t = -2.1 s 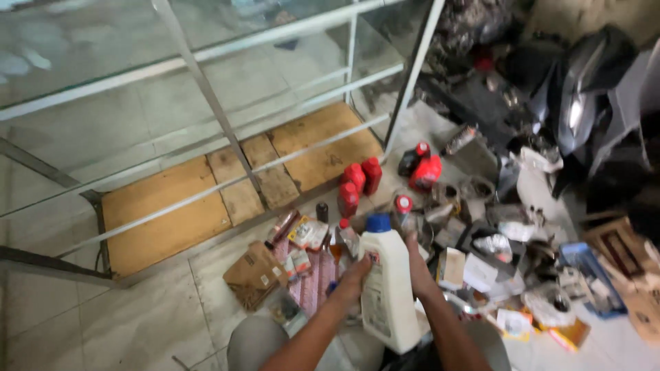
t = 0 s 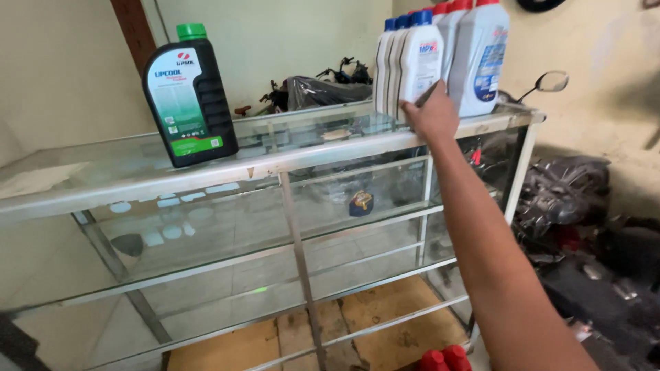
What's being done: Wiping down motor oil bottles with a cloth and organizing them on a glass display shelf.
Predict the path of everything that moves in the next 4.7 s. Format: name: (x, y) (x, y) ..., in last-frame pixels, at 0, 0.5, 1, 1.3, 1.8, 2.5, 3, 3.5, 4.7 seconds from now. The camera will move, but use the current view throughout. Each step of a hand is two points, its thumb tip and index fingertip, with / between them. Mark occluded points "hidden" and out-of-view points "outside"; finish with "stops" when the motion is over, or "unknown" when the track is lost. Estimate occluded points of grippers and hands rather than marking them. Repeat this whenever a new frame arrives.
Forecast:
white oil bottle with blue cap: (421, 67) (427, 63) (422, 104) hidden hidden hidden hidden hidden hidden
red motor oil bottle: (448, 370) (448, 370) (448, 370) (448, 370) (448, 370) (448, 370) (448, 370) (448, 370) outside
right hand: (402, 103)/(438, 87) (407, 99)/(430, 86) (424, 118)/(433, 108) (439, 340)/(448, 319) outside outside outside outside outside

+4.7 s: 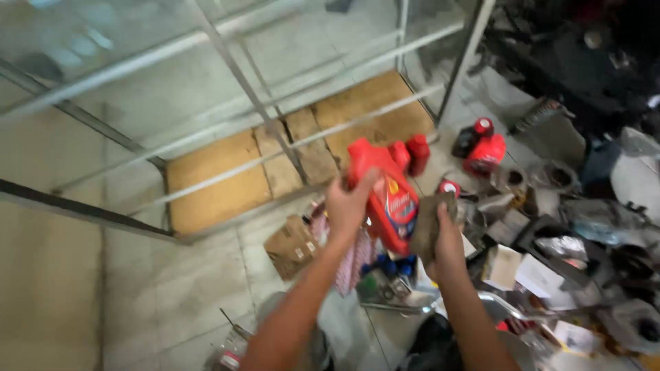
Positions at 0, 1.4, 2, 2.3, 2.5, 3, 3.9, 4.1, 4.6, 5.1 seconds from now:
olive-brown wiping cloth: (431, 225) (416, 232) (442, 242) (434, 230) (431, 223) (342, 260) (405, 266) (412, 267) (418, 250) (423, 237)
red motor oil bottle: (387, 196) (384, 251) (388, 245) (389, 250) (377, 260) (327, 208) (354, 226) (356, 228) (382, 264) (381, 259)
left hand: (374, 172)/(360, 167) (400, 278)/(389, 226) (402, 281)/(372, 215) (397, 275)/(377, 219) (392, 272)/(364, 214) (305, 205)/(322, 186) (319, 208)/(350, 217) (335, 210)/(344, 203) (400, 257)/(385, 236) (385, 252)/(380, 239)
right hand: (437, 194)/(435, 206) (413, 225)/(420, 205) (402, 236)/(420, 201) (425, 220)/(419, 232) (474, 207)/(440, 196) (332, 297)/(334, 251) (413, 256)/(405, 256) (417, 261)/(416, 240) (421, 229)/(412, 235) (405, 237)/(412, 205)

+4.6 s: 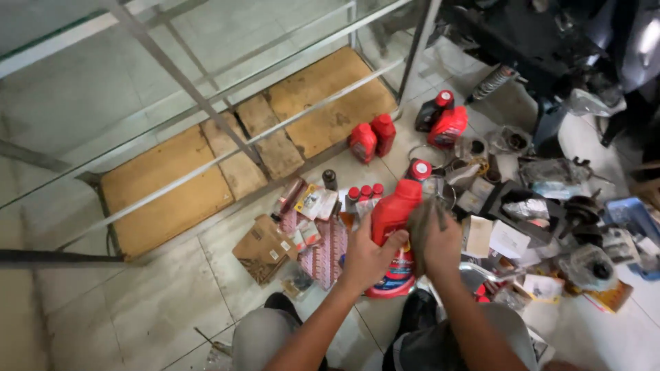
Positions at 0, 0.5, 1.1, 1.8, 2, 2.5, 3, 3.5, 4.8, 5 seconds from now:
olive-brown wiping cloth: (424, 227) (430, 212) (423, 188) (379, 216) (356, 228) (409, 200) (391, 214) (405, 218) (416, 206) (416, 204)
red motor oil bottle: (394, 239) (393, 234) (387, 235) (330, 190) (324, 191) (352, 205) (339, 205) (346, 202) (378, 206) (374, 207)
left hand: (411, 232)/(393, 213) (397, 228)/(389, 217) (397, 226)/(383, 219) (323, 182)/(318, 185) (302, 177)/(306, 180) (339, 189)/(335, 193) (317, 190)/(320, 191) (332, 185)/(326, 183) (402, 199)/(360, 167) (380, 193)/(358, 171)
right hand: (426, 206)/(417, 213) (413, 213)/(418, 183) (429, 198)/(412, 209) (373, 240)/(376, 211) (351, 252)/(350, 230) (420, 187)/(409, 200) (390, 218)/(392, 197) (401, 213)/(402, 196) (426, 197)/(417, 203) (431, 184)/(421, 189)

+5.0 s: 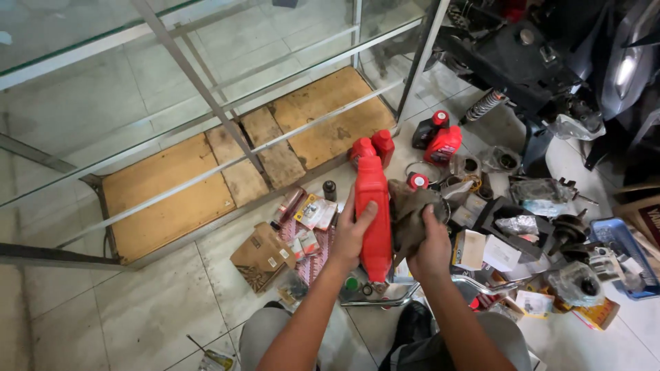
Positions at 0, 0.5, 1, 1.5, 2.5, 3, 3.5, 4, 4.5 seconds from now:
olive-brown wiping cloth: (412, 214) (393, 214) (388, 211) (369, 216) (412, 195) (407, 194) (383, 217) (407, 219) (414, 197)
red motor oil bottle: (373, 216) (363, 237) (369, 244) (340, 196) (376, 234) (383, 224) (345, 197) (362, 204) (394, 265)
left hand: (380, 202)/(359, 182) (344, 218)/(362, 215) (357, 223)/(374, 221) (327, 196)/(344, 193) (364, 215)/(371, 210) (380, 205)/(374, 189) (319, 184)/(339, 183) (343, 187)/(349, 185) (419, 254)/(402, 239)
right hand: (427, 196)/(417, 201) (385, 219)/(393, 190) (380, 234)/(395, 196) (361, 238)/(377, 196) (400, 190)/(399, 193) (415, 202)/(410, 173) (384, 216)/(381, 202) (411, 207)/(405, 203) (417, 191)/(408, 185)

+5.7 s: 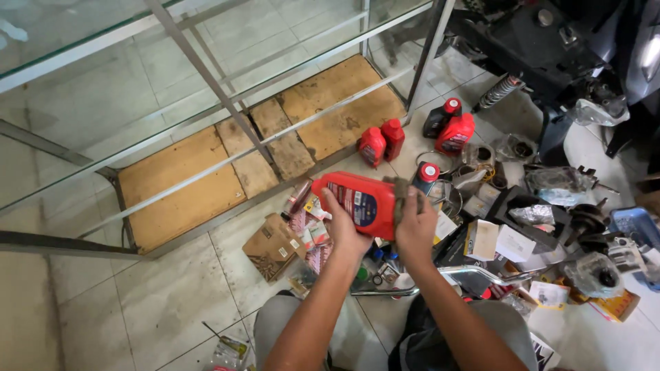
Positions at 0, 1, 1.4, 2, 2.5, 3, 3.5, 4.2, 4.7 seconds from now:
olive-brown wiping cloth: (403, 198) (340, 119) (299, 67) outside outside outside (322, 51) (429, 198) (452, 245)
red motor oil bottle: (359, 204) (396, 227) (365, 104) outside outside outside hidden hidden hidden
left hand: (322, 173)/(330, 205) (377, 204)/(381, 189) (365, 100)/(345, 64) outside outside outside outside (391, 158)/(391, 153) (379, 143)/(349, 141)
right hand: (411, 189)/(399, 195) (424, 180)/(430, 175) (351, 170)/(406, 103) outside outside outside outside (444, 183)/(438, 187) (469, 170)/(461, 175)

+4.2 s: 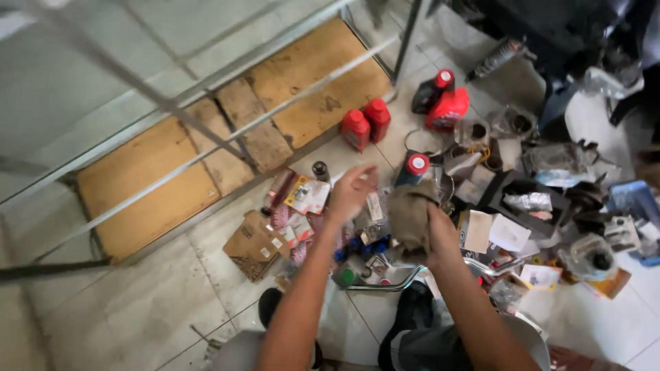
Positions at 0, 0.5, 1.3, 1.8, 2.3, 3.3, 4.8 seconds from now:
olive-brown wiping cloth: (410, 216) (432, 267) (462, 297) (375, 254) (339, 351) (399, 293) (395, 298)
red motor oil bottle: (356, 130) (332, 137) (387, 269) (366, 312) (320, 252) (383, 330) (386, 353)
left hand: (374, 176)/(373, 168) (352, 140)/(318, 136) (366, 268)/(374, 238) (366, 297)/(366, 273) (294, 253)/(316, 240) (397, 337)/(362, 256) (398, 353)/(376, 262)
right hand: (427, 201)/(420, 204) (451, 185)/(442, 189) (431, 234)/(415, 236) (401, 254)/(400, 242) outside/(336, 329) (385, 291)/(390, 231) (392, 282)/(414, 235)

